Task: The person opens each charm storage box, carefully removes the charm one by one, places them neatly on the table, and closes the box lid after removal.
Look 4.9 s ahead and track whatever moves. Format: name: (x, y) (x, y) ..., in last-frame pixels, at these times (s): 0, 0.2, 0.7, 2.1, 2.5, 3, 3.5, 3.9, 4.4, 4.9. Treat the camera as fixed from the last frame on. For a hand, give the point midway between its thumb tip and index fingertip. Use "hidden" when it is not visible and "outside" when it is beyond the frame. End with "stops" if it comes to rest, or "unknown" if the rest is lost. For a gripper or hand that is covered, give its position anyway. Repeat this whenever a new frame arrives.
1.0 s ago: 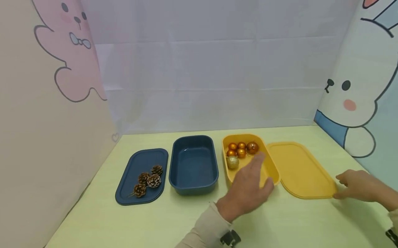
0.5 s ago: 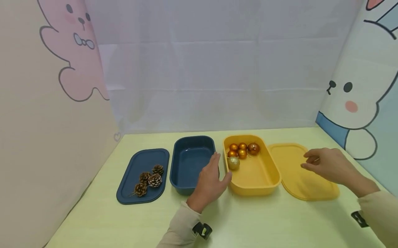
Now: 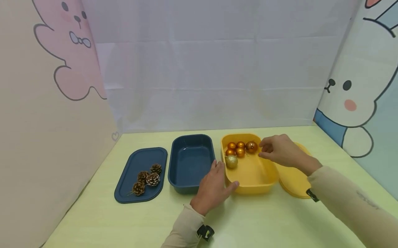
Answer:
gold glitter bauble: (231, 162) (231, 162) (231, 162) (229, 161) (230, 155) (235, 146) (264, 130) (273, 139) (276, 147) (277, 149)
left hand: (229, 172) (230, 173) (237, 175) (235, 174) stops
right hand: (257, 153) (241, 153) (232, 156) (229, 162) (232, 158) (235, 145) (262, 130) (271, 140) (276, 146) (278, 149)

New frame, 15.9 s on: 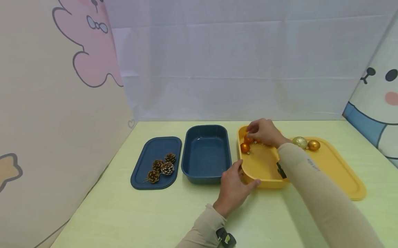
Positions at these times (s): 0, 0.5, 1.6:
right hand: (246, 134) (244, 145) (244, 146)

